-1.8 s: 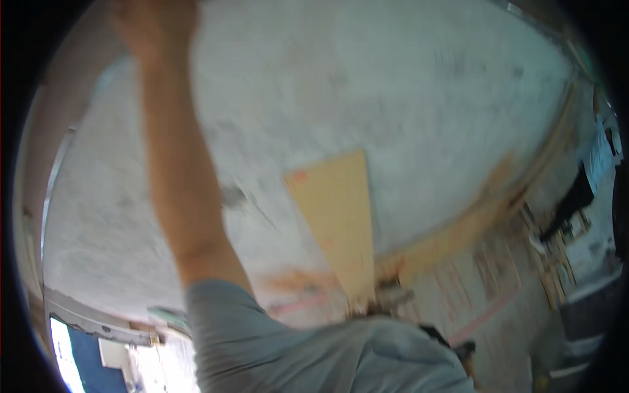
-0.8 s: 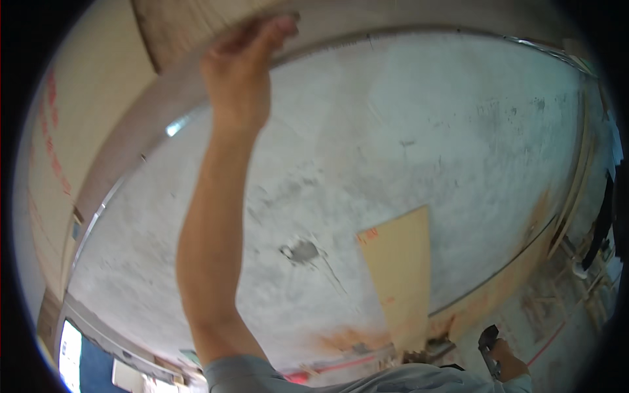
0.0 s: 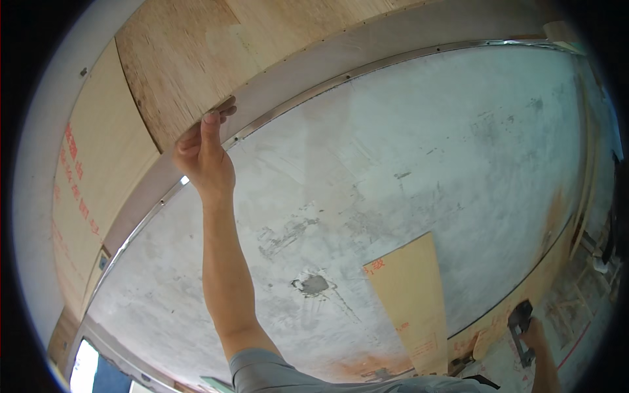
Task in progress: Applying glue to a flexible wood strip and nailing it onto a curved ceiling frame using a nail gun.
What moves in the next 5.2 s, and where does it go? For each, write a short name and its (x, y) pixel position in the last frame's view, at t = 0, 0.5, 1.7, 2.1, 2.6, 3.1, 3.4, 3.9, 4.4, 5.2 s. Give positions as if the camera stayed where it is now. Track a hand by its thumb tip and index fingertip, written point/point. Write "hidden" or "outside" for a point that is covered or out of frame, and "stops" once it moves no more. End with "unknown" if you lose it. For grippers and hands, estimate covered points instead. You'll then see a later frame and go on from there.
gray pneumatic nail gun: (520, 329) (404, 134) (315, 105) (318, 104) (315, 106) (327, 100) (352, 86) (349, 79) (339, 86) (335, 86)
left hand: (210, 112)/(221, 101) (203, 118)/(215, 106) (231, 77)/(235, 39) (231, 73)/(232, 34) (242, 84)/(237, 26) (229, 69)/(252, 15) (225, 74)/(252, 16) (224, 75)/(242, 20) (249, 100)/(233, 52) (227, 91)/(235, 59)
right hand: (520, 337)/(528, 323) (417, 120)/(418, 134) (319, 101)/(331, 112) (318, 103)/(331, 114) (313, 106)/(327, 114) (328, 98)/(337, 110) (354, 86)/(360, 101) (350, 87)/(352, 98) (342, 94)/(337, 102) (340, 94)/(332, 97)

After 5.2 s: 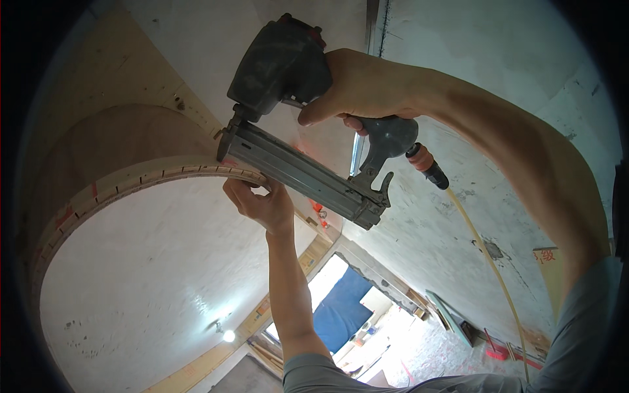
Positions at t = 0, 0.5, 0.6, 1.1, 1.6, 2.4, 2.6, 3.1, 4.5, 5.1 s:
gray pneumatic nail gun: (303, 116) (347, 118) (348, 116) (339, 129) (330, 143) (322, 139) (321, 139) (338, 147) (334, 163) (334, 168)
left hand: (271, 163)/(248, 163) (237, 158)/(212, 151) (234, 152)/(210, 148) (268, 165)/(234, 152) (267, 166)/(233, 153) (260, 172)/(238, 162) (257, 173)/(229, 171) (275, 175)/(260, 179) (277, 173)/(253, 170) (278, 172)/(254, 172)
right hand: (308, 125)/(325, 111) (343, 116)/(365, 112) (347, 114)/(371, 109) (331, 127)/(357, 122) (325, 142)/(346, 134) (322, 147)/(347, 138) (321, 146)/(348, 140) (337, 145)/(356, 142) (333, 162)/(353, 157) (332, 165)/(352, 162)

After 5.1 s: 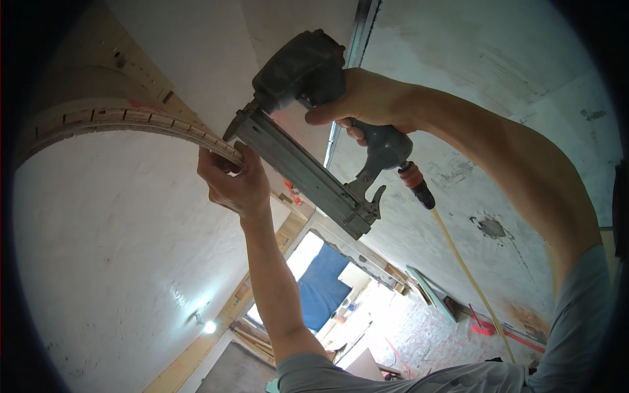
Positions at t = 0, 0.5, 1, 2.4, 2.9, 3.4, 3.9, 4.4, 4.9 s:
gray pneumatic nail gun: (314, 128) (314, 130) (315, 128) (316, 136) (314, 137) (498, 196) (552, 223) (560, 247) (563, 262)
left hand: (240, 139)/(207, 141) (245, 135)/(207, 155) (242, 136)/(210, 158) (254, 166)/(229, 167) (259, 169)/(227, 167) (263, 134)/(234, 140) (263, 113)/(238, 118) (268, 74)/(249, 81) (260, 35)/(238, 43)
right hand: (313, 124)/(340, 119) (312, 130)/(340, 124) (313, 127)/(343, 120) (314, 134)/(333, 126) (315, 129)/(342, 127) (494, 184)/(504, 182) (550, 212)/(562, 218) (562, 234)/(570, 246) (569, 262)/(573, 272)

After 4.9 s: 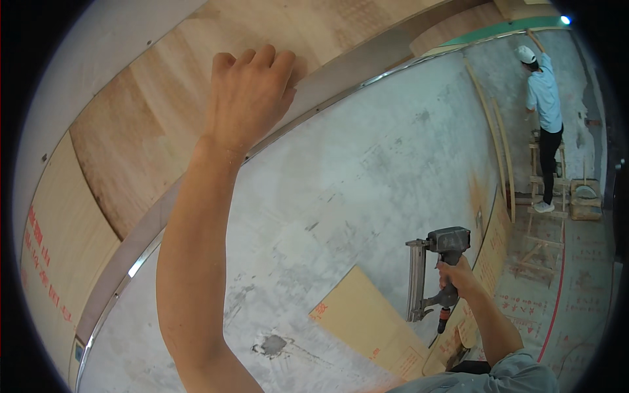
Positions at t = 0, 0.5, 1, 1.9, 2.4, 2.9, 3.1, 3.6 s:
gray pneumatic nail gun: (435, 269) (441, 269) (442, 270) (461, 273) (462, 272) (432, 273) (430, 277) (492, 328)
left hand: (285, 91)/(283, 70) (302, 91)/(291, 77) (344, 55)/(329, 44) (355, 36)/(337, 22) (260, 111)/(263, 100) (192, 189)/(182, 173) (173, 204)/(161, 189) (330, 354)/(330, 355)
right hand: (439, 264)/(443, 264) (442, 266)/(446, 266) (444, 268)/(448, 268) (459, 266)/(464, 267) (462, 262)/(467, 263) (435, 267)/(440, 266) (429, 275)/(434, 272) (494, 338)/(499, 329)

